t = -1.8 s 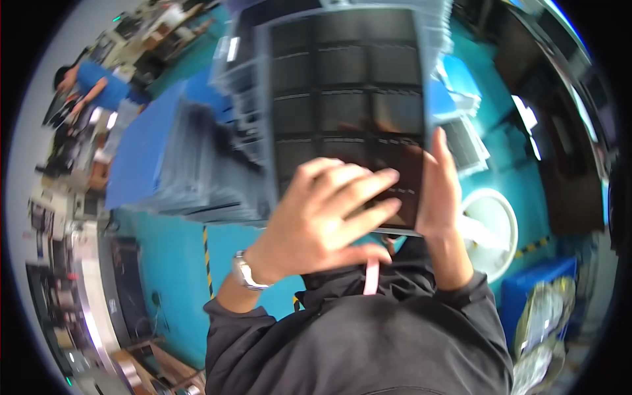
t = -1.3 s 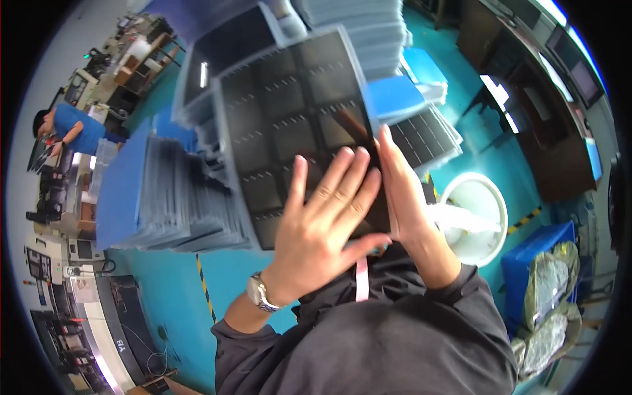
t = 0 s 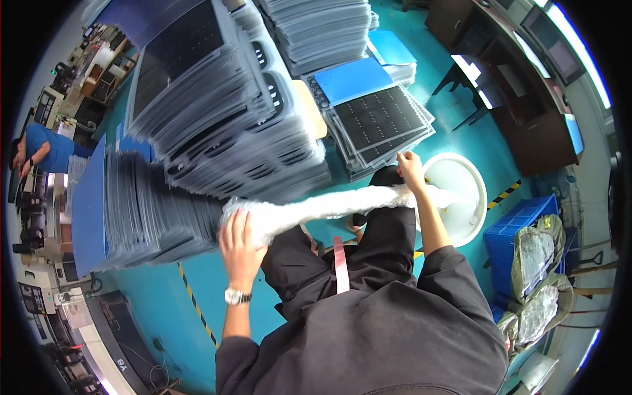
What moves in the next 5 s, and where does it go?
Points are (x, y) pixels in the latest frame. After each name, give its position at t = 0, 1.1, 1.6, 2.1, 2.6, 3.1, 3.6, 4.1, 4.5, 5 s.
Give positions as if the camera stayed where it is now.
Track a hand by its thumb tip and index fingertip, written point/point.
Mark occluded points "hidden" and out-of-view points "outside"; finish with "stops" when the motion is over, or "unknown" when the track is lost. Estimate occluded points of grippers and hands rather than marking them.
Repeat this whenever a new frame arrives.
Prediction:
black grid-printed plastic sheet: (178, 54) (178, 54) (178, 54) (175, 34) (177, 42) (174, 83) (173, 84) (234, 87) (165, 100) (165, 133)
long twisted bundle of plastic film: (321, 207) (309, 213) stops
clear protective film: hidden hidden hidden hidden hidden (165, 86) (164, 91) (247, 102) (169, 121) (133, 162)
left hand: (264, 245)/(249, 213) (229, 43)/(207, 16) (232, 39)/(228, 25) (232, 40)/(234, 38) (203, 25)/(195, 22) (195, 114)/(187, 109) (215, 132)/(212, 108) unknown
right hand: (396, 152)/(397, 161) (310, 116)/(342, 70) (269, 100)/(294, 42) (269, 104)/(288, 46) (251, 114)/(263, 56) (218, 108)/(225, 84) (234, 117)/(223, 92) (326, 123)/(305, 111) (269, 140)/(246, 122) (233, 166)/(212, 145)

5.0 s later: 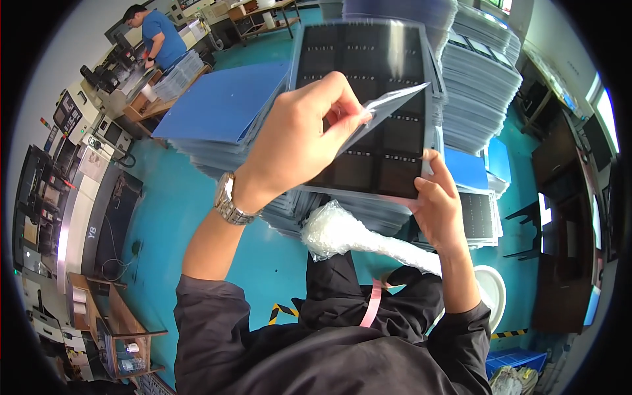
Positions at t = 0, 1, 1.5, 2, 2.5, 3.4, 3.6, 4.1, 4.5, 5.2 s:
black grid-printed plastic sheet: (363, 109) (228, 95) (248, 145) (287, 129) (247, 93) (233, 111) stops
long twisted bundle of plastic film: (375, 243) (375, 243) (375, 243) (375, 243) (375, 243) (375, 243) (375, 243) (388, 257) (373, 258) (392, 257)
clear protective film: (375, 111) (197, 90) (224, 103) (111, 148) (105, 147) (326, 215) (326, 218) (338, 235) (333, 239) hidden
left hand: (359, 115)/(348, 111) (149, 100)/(161, 97) (214, 132)/(206, 136) (46, 161)/(43, 162) (64, 169)/(60, 165) (335, 252)/(344, 246) (334, 261)/(343, 251) (332, 263)/(336, 210) (339, 246)/(323, 217) (432, 101)/(438, 80)
right hand: (414, 172)/(407, 149) (317, 134)/(311, 134) (241, 216)/(254, 142) (422, 154)/(425, 160) (285, 78)/(280, 103) (354, 213)/(357, 207) (351, 218)/(352, 201) (356, 226)/(350, 220) (343, 222)/(348, 222) (373, 215)/(377, 201)

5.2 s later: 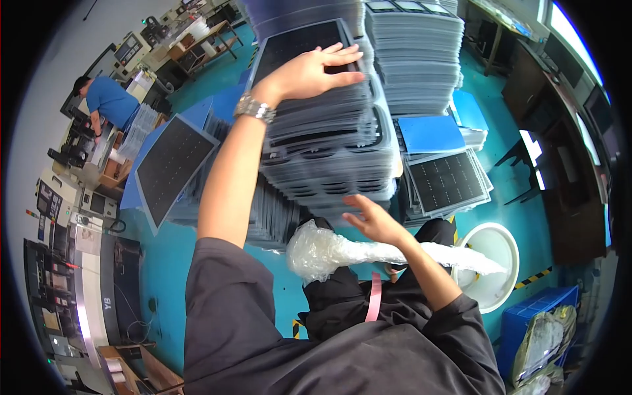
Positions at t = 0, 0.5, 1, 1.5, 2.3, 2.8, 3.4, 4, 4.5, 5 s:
black grid-printed plastic sheet: (299, 51) (299, 51) (299, 51) (299, 51) (299, 51) (299, 51) (298, 56) (291, 66) (241, 96) (223, 146)
clear protective film: hidden hidden hidden hidden hidden hidden (300, 57) (309, 65) (271, 70) hidden
left hand: (355, 82)/(357, 57) (346, 77)/(358, 61) (348, 77)/(358, 61) (352, 74)/(354, 50) (348, 77)/(346, 72) (353, 72)/(345, 74) (345, 64)/(333, 64) (293, 47)/(292, 53) (243, 51)/(221, 57) unknown
right hand: (342, 216)/(343, 200) (357, 152)/(350, 142) (361, 134)/(353, 126) (369, 116)/(357, 115) (369, 98)/(355, 102) (369, 100)/(357, 102) (377, 100)/(364, 102) (341, 83)/(320, 75) (291, 112)/(285, 102) (287, 157)/(281, 134)

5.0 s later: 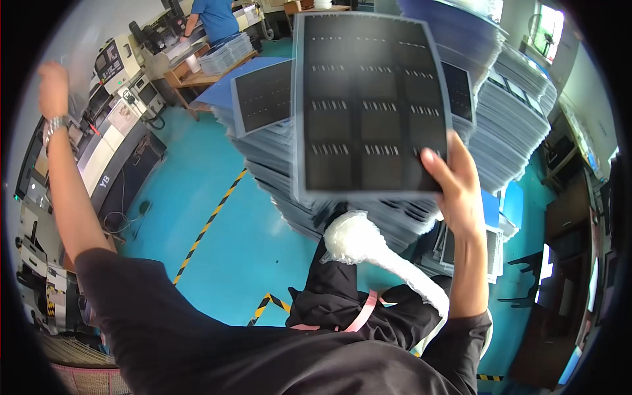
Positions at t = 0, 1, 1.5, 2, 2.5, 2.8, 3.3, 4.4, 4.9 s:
black grid-printed plastic sheet: (370, 107) (288, 98) stops
long twisted bundle of plastic film: (390, 261) (390, 261) (390, 261) (401, 264) (395, 270) (388, 273) (393, 276) (398, 273) (408, 256)
clear protective film: (74, 64) (370, 188) (405, 203) (382, 266) (374, 255) (359, 249) hidden hidden hidden
right hand: (424, 147)/(420, 130) (422, 181)/(422, 167) (425, 246)/(428, 240) (389, 270)/(405, 243) (374, 272)/(383, 256) (373, 272)/(382, 256) (374, 273)/(384, 259) (365, 275)/(388, 232) (444, 184)/(443, 168)

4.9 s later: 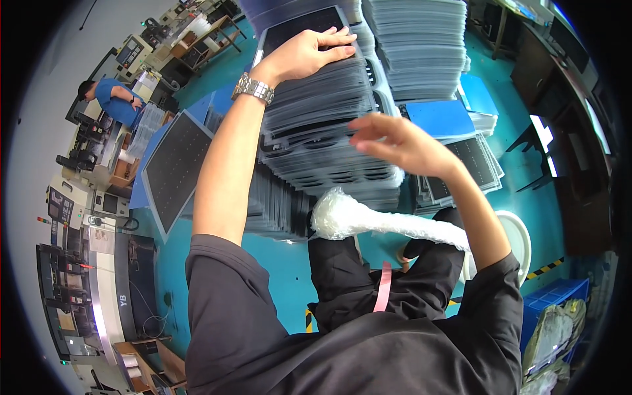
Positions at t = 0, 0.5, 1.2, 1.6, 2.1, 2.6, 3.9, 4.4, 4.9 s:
black grid-printed plastic sheet: (301, 35) (301, 35) (301, 35) (301, 35) (269, 54) (258, 54) (232, 111) (167, 148) hidden
clear protective film: hidden hidden hidden hidden (270, 54) (258, 54) hidden hidden (126, 224)
left hand: (352, 61)/(354, 40) (348, 60)/(351, 41) (357, 54)/(344, 51) (354, 53)/(350, 52) (331, 28)/(321, 25) (320, 72)/(315, 51) unknown
right hand: (360, 147)/(353, 129) (372, 101)/(362, 93) (386, 63)/(378, 60) (387, 63)/(379, 61) (355, 27)/(337, 49) (335, 64)/(314, 49) (352, 155)/(331, 130) (216, 118)/(212, 108) (190, 224)/(123, 122)

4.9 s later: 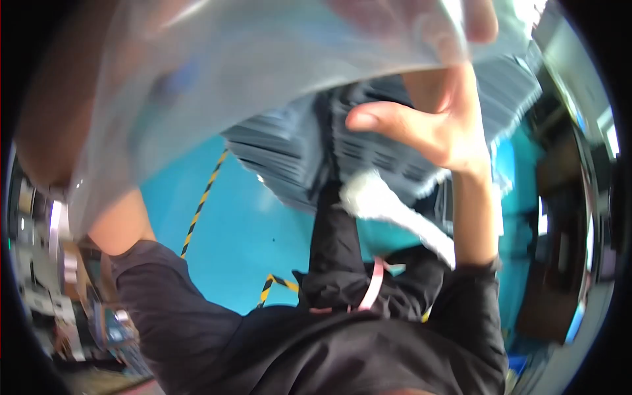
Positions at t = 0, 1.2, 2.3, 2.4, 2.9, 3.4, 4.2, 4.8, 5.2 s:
long twisted bundle of plastic film: (405, 217) (419, 229) (394, 234) (401, 232) (408, 231) (417, 222) (427, 217) stops
clear protective film: (267, 64) (367, 202) (347, 216) (351, 215) (360, 205) hidden hidden hidden hidden
right hand: (357, 115)/outside (385, 227)/(394, 219) (368, 223)/(374, 192) (363, 242)/(373, 195) (363, 228)/(379, 187) (389, 230)/(399, 199) (487, 124)/(479, 120) (484, 108)/(474, 111) (480, 108)/(471, 110)

